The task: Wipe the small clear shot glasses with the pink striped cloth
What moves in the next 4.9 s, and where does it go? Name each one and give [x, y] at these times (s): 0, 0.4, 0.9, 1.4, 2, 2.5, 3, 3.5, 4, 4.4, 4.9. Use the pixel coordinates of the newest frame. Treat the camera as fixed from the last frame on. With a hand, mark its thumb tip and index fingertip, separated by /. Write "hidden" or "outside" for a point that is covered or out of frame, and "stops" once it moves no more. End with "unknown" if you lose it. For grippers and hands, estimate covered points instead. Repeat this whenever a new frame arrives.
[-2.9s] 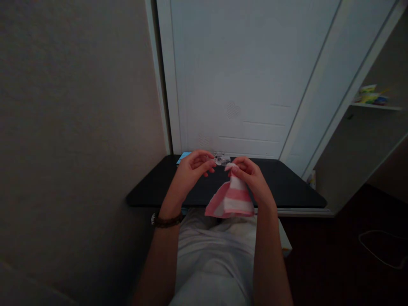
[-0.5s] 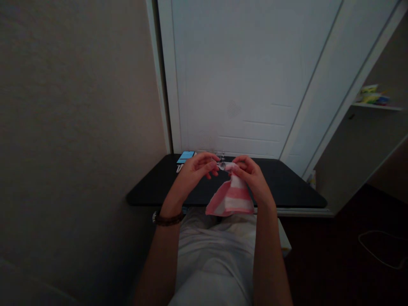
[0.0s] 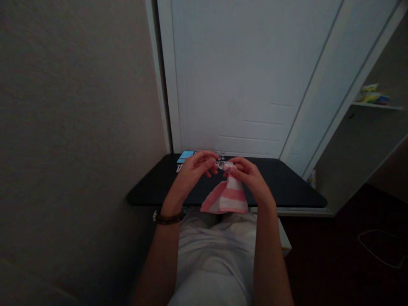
pink and white striped cloth: [229, 195] [230, 192] [234, 190] [235, 193] [232, 196] [231, 194] [230, 199] [226, 203] [226, 202] [228, 199] [233, 189]
left hand: [218, 159]/[221, 159] [218, 159]/[219, 158] [218, 160]/[219, 158] [220, 163]/[223, 161] [221, 160]/[222, 162] [222, 162]/[223, 159] [224, 167]/[224, 167] [222, 165]/[220, 167] [222, 164]/[221, 166] [222, 166]/[222, 165] [217, 158]/[216, 156]
right hand: [231, 169]/[230, 165] [233, 167]/[234, 166] [234, 168]/[233, 166] [232, 172]/[231, 166] [226, 174]/[223, 178] [227, 171]/[224, 177] [226, 171]/[222, 179] [224, 174]/[218, 181] [222, 173]/[217, 173] [223, 173]/[224, 171] [235, 162]/[237, 162]

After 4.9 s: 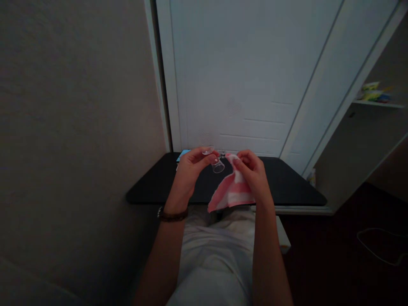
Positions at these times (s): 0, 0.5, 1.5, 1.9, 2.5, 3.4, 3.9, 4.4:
small clear stemmed shot glass: [215, 162] [217, 164] [219, 161] [221, 160] [217, 159] [223, 163] [226, 168] [227, 171]
pink and white striped cloth: [233, 188] [229, 195] [231, 191] [232, 191] [229, 191] [234, 190] [236, 188] [239, 189]
left hand: [218, 156]/[216, 155] [221, 160]/[220, 157] [219, 157]/[215, 153] [223, 161]/[218, 159] [217, 156]/[213, 155] [226, 163]/[225, 160] [230, 172]/[231, 164] [231, 177]/[236, 164]
right hand: [235, 160]/[237, 161] [225, 169]/[228, 168] [231, 165]/[233, 164] [231, 164]/[232, 165] [229, 168]/[225, 166] [234, 166]/[236, 167] [238, 164]/[237, 164] [238, 164]/[237, 167]

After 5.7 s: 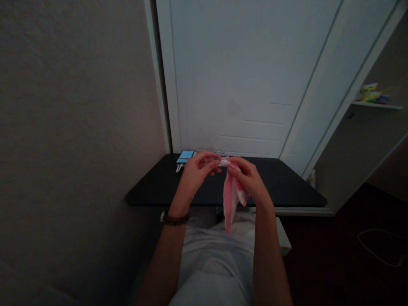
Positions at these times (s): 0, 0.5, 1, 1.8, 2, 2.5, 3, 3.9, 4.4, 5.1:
small clear stemmed shot glass: [219, 162] [218, 163] [220, 162] [214, 164] [213, 164] [215, 167] [219, 172] [216, 176] [216, 171] [215, 170]
left hand: [222, 162]/[222, 158] [220, 158]/[218, 159] [221, 161]/[222, 157] [211, 155]/[210, 154] [209, 154]/[209, 152] [217, 160]/[217, 162] [225, 166]/[227, 168] [226, 166]/[228, 173] [227, 167]/[228, 171] [226, 171]/[227, 173]
right hand: [230, 169]/[225, 162] [230, 170]/[224, 166] [232, 169]/[227, 166] [226, 176]/[220, 172] [227, 175]/[220, 172] [232, 170]/[232, 165] [234, 167]/[235, 163] [233, 166]/[228, 162] stops

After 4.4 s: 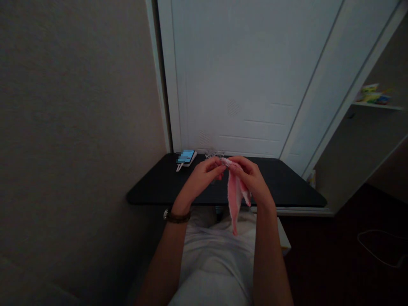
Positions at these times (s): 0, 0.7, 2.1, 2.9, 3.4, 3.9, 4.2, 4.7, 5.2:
small clear stemmed shot glass: [216, 171] [216, 170] [215, 160] [215, 164] [218, 163] [221, 166] [221, 165] [214, 164] [215, 163]
pink and white striped cloth: [237, 190] [236, 189] [234, 188] [238, 189] [240, 191] [239, 190] [237, 190] [231, 188] [226, 178]
left hand: [227, 167]/[228, 170] [227, 170]/[227, 173] [224, 164]/[219, 159] [222, 163]/[221, 157] [224, 167]/[226, 158] [229, 171]/[227, 164] [227, 170]/[226, 164] [221, 166]/[219, 163] [220, 166]/[218, 162]
right hand: [232, 166]/[226, 162] [232, 165]/[226, 164] [230, 164]/[225, 159] [237, 160]/[228, 163] [247, 156]/[235, 158] [240, 158]/[239, 162] [234, 161]/[233, 165] [228, 166]/[222, 165] [230, 168]/[222, 164]

